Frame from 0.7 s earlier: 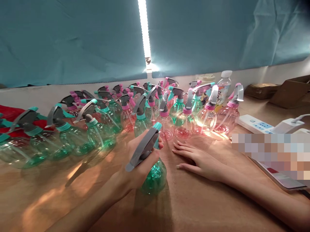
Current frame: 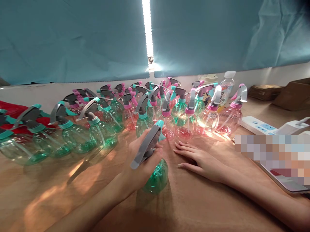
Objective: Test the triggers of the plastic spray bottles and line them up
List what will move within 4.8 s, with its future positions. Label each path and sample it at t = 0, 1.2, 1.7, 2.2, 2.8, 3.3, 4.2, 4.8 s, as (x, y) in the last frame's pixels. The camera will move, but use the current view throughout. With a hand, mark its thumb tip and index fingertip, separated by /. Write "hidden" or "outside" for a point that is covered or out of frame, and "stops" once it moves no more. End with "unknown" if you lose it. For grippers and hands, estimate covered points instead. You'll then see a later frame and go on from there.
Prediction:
left hand: (160, 148)/(162, 143) (159, 147)/(163, 143) (159, 148)/(166, 140) (160, 147)/(167, 137) (160, 147)/(164, 143) (159, 147)/(160, 144) (160, 148)/(163, 142) (160, 147)/(164, 142)

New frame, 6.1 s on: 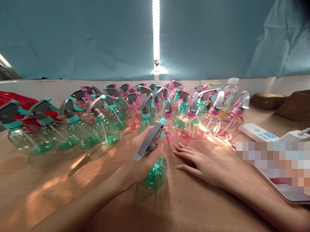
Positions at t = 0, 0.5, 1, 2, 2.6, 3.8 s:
left hand: (162, 144)/(162, 142) (161, 143)/(164, 135) (161, 144)/(164, 138) (161, 145)/(162, 142) (159, 146)/(152, 148) (160, 141)/(162, 140)

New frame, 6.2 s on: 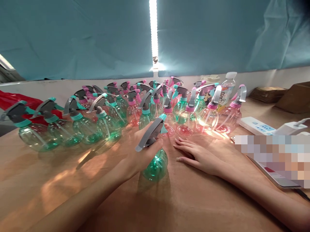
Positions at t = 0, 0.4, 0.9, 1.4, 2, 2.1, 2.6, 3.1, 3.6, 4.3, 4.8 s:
green spray bottle with grey trigger head: hidden (155, 153) (155, 153) (152, 152) (122, 151) (119, 145) (125, 126) (127, 122) (126, 119) stops
green spray bottle with grey trigger head: (146, 115) (146, 115) (146, 115) (146, 115) (146, 115) (146, 115) (146, 115) (145, 119) (145, 122) (161, 149) (176, 161)
right hand: (179, 161)/(173, 146) (179, 160)/(172, 145) (179, 160)/(172, 146) (179, 160)/(172, 147) (155, 136)/(154, 129) (151, 132)/(151, 124) (143, 123)/(148, 111) (140, 122)/(148, 119) (140, 126)/(148, 118) (154, 165)/(157, 145) (168, 184)/(165, 147)

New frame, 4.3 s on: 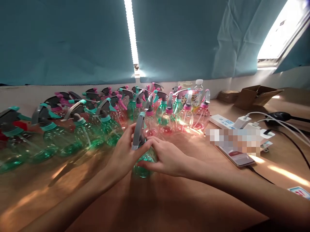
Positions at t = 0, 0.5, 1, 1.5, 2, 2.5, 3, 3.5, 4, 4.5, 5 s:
green spray bottle with grey trigger head: (143, 150) (156, 158) (150, 151) (149, 147) (146, 147) stops
left hand: (151, 139)/(145, 128) (161, 140)/(158, 128) (153, 136)/(156, 126) (152, 136)/(157, 127) (151, 138)/(155, 137) (152, 137)/(156, 127) (151, 137)/(158, 135) (152, 136)/(158, 127) (154, 135)/(158, 125) (151, 138)/(158, 130) (150, 138)/(154, 137)
right hand: (138, 166)/(140, 148) (151, 182)/(148, 148) (168, 159)/(162, 152) (168, 161)/(163, 144) (170, 161)/(163, 146) stops

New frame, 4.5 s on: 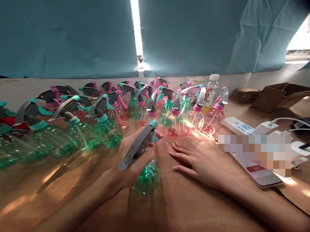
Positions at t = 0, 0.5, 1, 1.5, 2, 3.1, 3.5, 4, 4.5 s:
left hand: (153, 149)/(162, 139) (151, 149)/(156, 148) (153, 145)/(159, 131) (157, 146)/(157, 127) (156, 150)/(157, 130) (152, 152)/(157, 147) (151, 149)/(156, 138) (152, 151)/(158, 136) (152, 151)/(159, 135)

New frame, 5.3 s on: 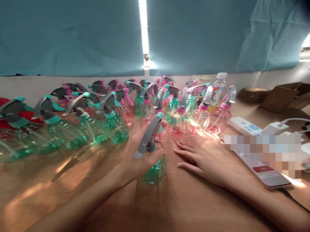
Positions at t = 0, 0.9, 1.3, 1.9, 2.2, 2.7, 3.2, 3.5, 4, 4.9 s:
left hand: (160, 145)/(165, 142) (159, 146)/(163, 138) (159, 145)/(165, 135) (161, 141)/(165, 140) (162, 142)/(164, 139) (161, 141)/(164, 135) (163, 142)/(165, 126) (163, 141)/(165, 145) (159, 145)/(164, 138) (167, 144)/(157, 121)

